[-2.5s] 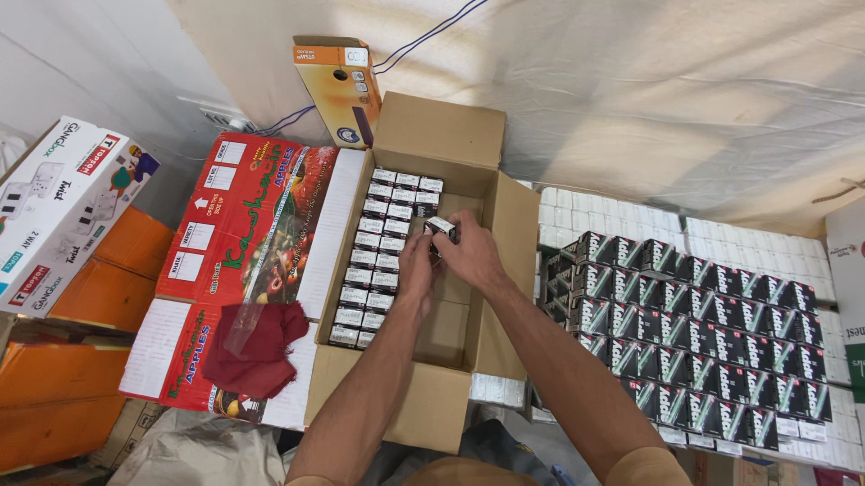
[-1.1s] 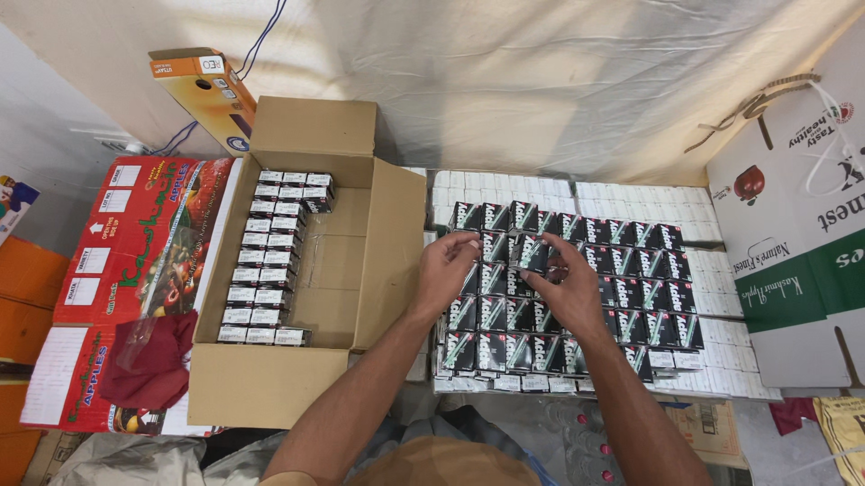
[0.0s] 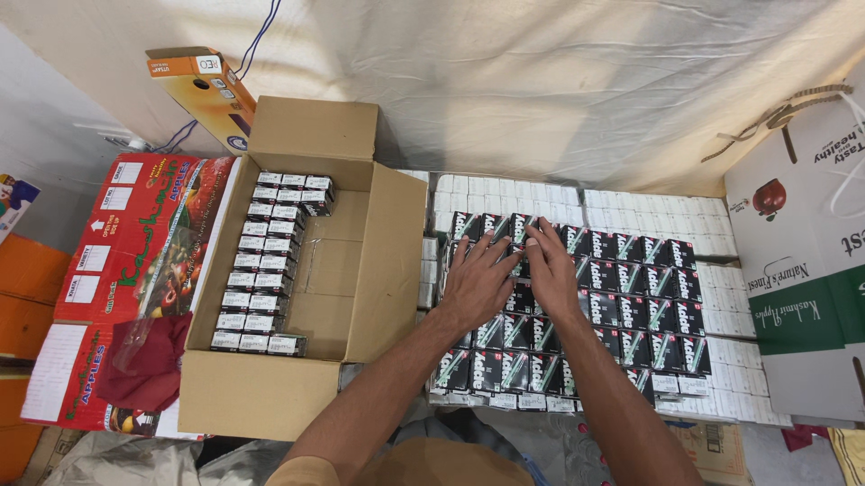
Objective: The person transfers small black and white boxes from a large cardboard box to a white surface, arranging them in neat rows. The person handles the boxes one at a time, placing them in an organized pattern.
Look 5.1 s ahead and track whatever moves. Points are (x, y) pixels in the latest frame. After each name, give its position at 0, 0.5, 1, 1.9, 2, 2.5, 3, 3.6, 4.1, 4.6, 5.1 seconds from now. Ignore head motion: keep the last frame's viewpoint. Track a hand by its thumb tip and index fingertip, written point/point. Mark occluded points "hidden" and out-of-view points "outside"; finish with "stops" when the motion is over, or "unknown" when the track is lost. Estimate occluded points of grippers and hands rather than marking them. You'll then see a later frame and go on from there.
small black and white box: (284, 346) (284, 346) (284, 346) (275, 342) (276, 341) (274, 305) (287, 271) (361, 282) (495, 293) (520, 300) (518, 297)
left hand: (512, 280)/(521, 255) (507, 281)/(513, 252) (375, 279)/(377, 252) (244, 344)/(263, 287) (249, 341)/(268, 289) (261, 335)/(261, 272) (266, 282)/(282, 259) (339, 289)/(356, 273) (452, 295)/(462, 266) (495, 326)/(500, 293) (501, 330)/(506, 291)
right hand: (532, 240)/(526, 222) (524, 241)/(531, 215) (387, 253)/(382, 228) (258, 351)/(269, 324) (258, 351)/(271, 324) (260, 308)/(281, 279) (282, 280)/(293, 235) (350, 310)/(360, 248) (488, 320)/(504, 271) (519, 325)/(534, 284) (518, 318)/(528, 291)

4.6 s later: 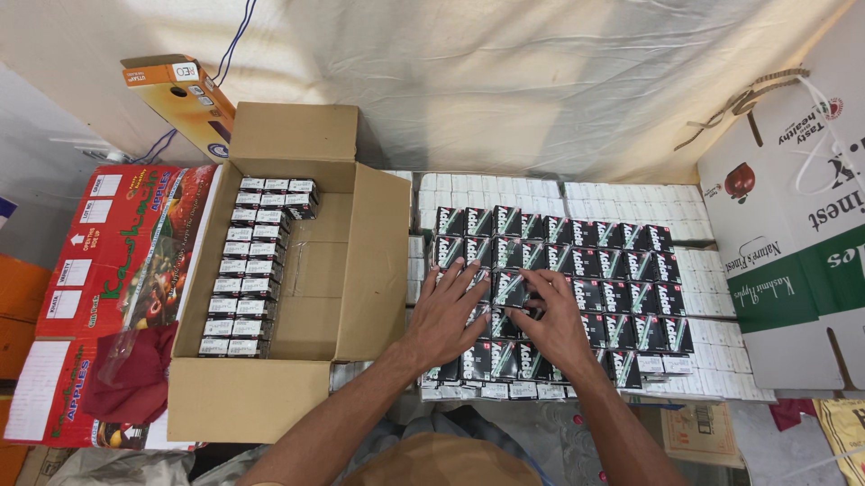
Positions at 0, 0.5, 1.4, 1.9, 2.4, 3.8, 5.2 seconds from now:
left hand: (487, 314)/(489, 282) (492, 318)/(495, 280) (493, 319)/(496, 286) (492, 320)/(496, 285) (492, 319)/(497, 285) (366, 269)/(368, 247) (251, 195)/(288, 211)
right hand: (510, 313)/(522, 273) (509, 306)/(517, 279) (507, 307)/(512, 287) (514, 263)/(526, 228) (496, 244)/(505, 210) (398, 231)/(393, 207) (290, 220)/(297, 194)

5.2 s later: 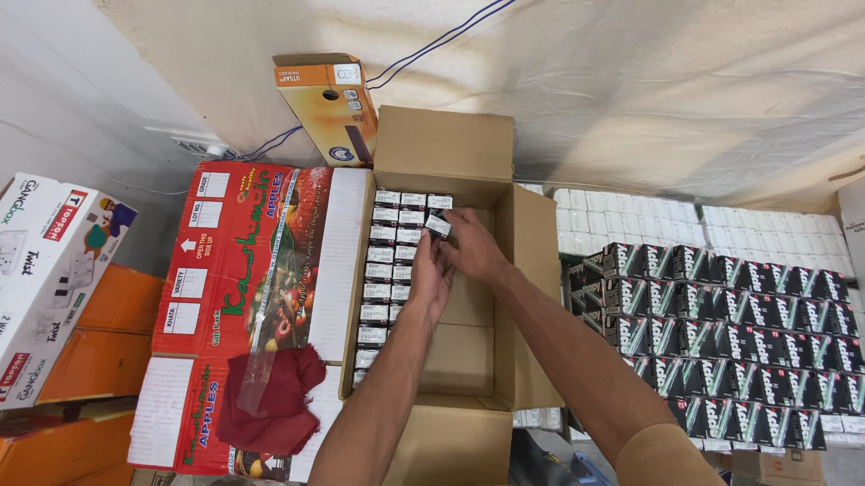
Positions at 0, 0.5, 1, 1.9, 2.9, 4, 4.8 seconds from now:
small black and white box: (438, 225) (448, 231) (499, 251) (715, 353) (710, 382) stops
left hand: (423, 223)/(438, 232) (438, 243)/(432, 236) (495, 264)/(483, 239) (710, 370)/(701, 338) (715, 403)/(719, 381) (701, 402)/(708, 377) (539, 329)/(531, 297)
right hand: (442, 244)/(443, 213) (449, 242)/(450, 220) (519, 246)/(508, 227) (748, 397)/(753, 338) (726, 414)/(732, 373) (767, 415)/(753, 384) (570, 341)/(568, 299)

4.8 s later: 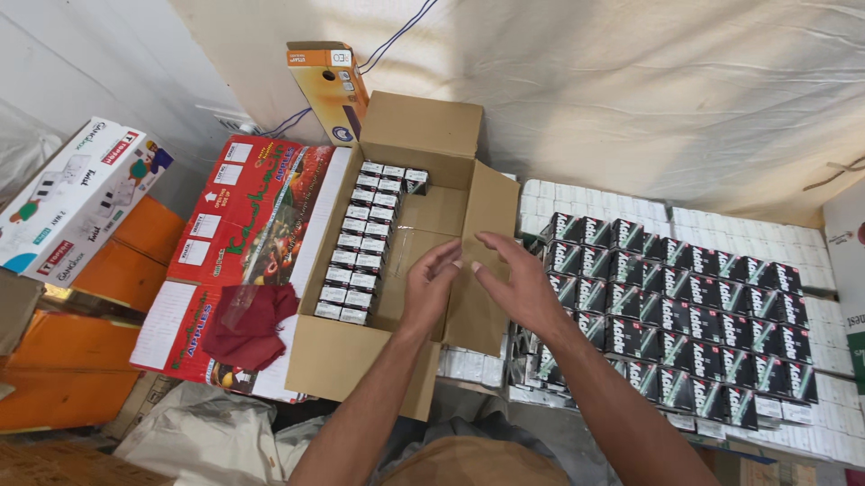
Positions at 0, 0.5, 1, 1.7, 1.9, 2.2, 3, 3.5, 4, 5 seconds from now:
small black and white box: (416, 180) (416, 180) (416, 180) (418, 186) (419, 178) (425, 185) (569, 281) (639, 374) (628, 378) (626, 376)
left hand: (459, 264)/(458, 239) (408, 220)/(412, 203) (397, 175)/(415, 186) (392, 183)/(406, 188) (404, 187)/(403, 188) (409, 190)/(411, 185) (544, 283)/(549, 270) (605, 370)/(610, 331) (601, 382)/(619, 347) (616, 406)/(628, 352)
right hand: (475, 267)/(478, 234) (422, 201)/(424, 182) (416, 189)/(418, 169) (414, 192)/(418, 178) (415, 179)/(419, 163) (430, 171)/(424, 156) (581, 313)/(590, 257) (647, 402)/(658, 354) (643, 407)/(644, 363) (645, 408)/(643, 366)

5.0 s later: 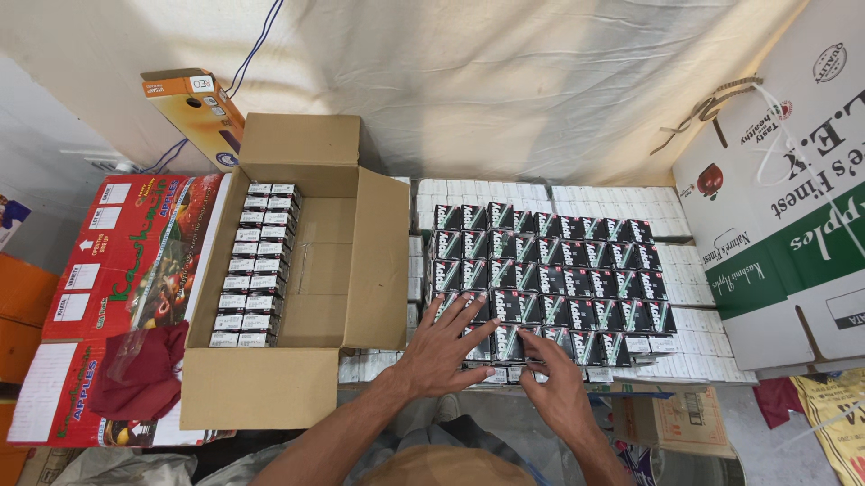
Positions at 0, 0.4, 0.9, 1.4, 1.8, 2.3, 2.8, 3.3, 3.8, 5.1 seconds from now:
small black and white box: (257, 321) (257, 321) (257, 321) (257, 321) (269, 321) (269, 318) (286, 283) (381, 277) (485, 288) (526, 220)
left hand: (493, 371)/(498, 320) (446, 343)/(455, 305) (299, 308)/(307, 295) (231, 318)/(234, 313) (239, 324)/(238, 310) (262, 328)/(254, 315) (271, 290)/(268, 270) (364, 275)/(370, 267) (478, 289)/(469, 273) (516, 245)/(512, 219)
right hand: (526, 368)/(521, 331) (516, 319)/(519, 288) (345, 305)/(338, 284) (257, 317)/(263, 309) (272, 321)/(286, 314) (267, 318)/(287, 314) (297, 249)/(291, 266) (367, 303)/(388, 246) (478, 309)/(491, 263) (533, 231)/(540, 199)

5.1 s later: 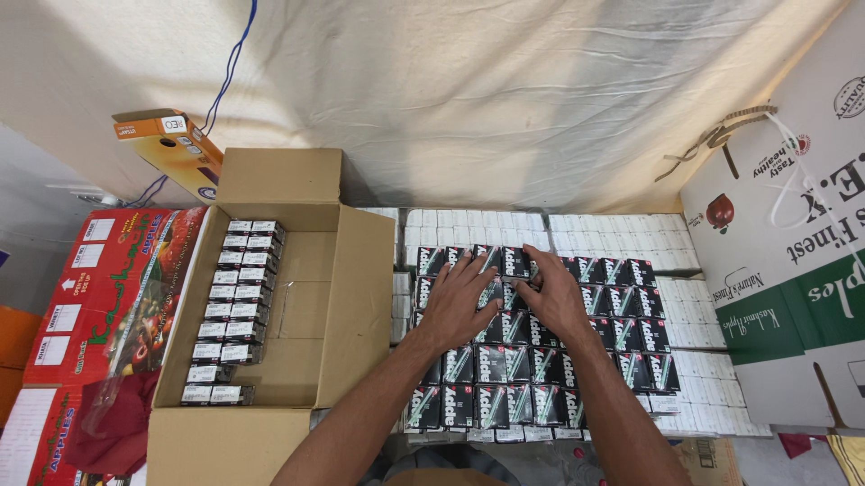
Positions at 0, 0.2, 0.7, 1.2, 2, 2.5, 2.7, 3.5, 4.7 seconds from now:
small black and white box: (236, 354) (236, 354) (236, 354) (236, 354) (233, 355) (236, 356) (244, 342) (326, 321) (523, 300)
left hand: (499, 301)/(496, 270) (498, 303)/(497, 272) (459, 298)/(470, 264) (360, 322)/(367, 290) (205, 374)/(206, 357) (214, 378)/(209, 358) (231, 370)/(224, 340) (304, 333)/(318, 299) (506, 338)/(502, 300)
right hand: (520, 281)/(528, 245) (516, 280)/(523, 247) (507, 275)/(516, 249) (377, 307)/(382, 275) (239, 373)/(234, 347) (236, 372)/(239, 347) (235, 358)/(250, 333) (312, 353)/(321, 295) (517, 324)/(532, 282)

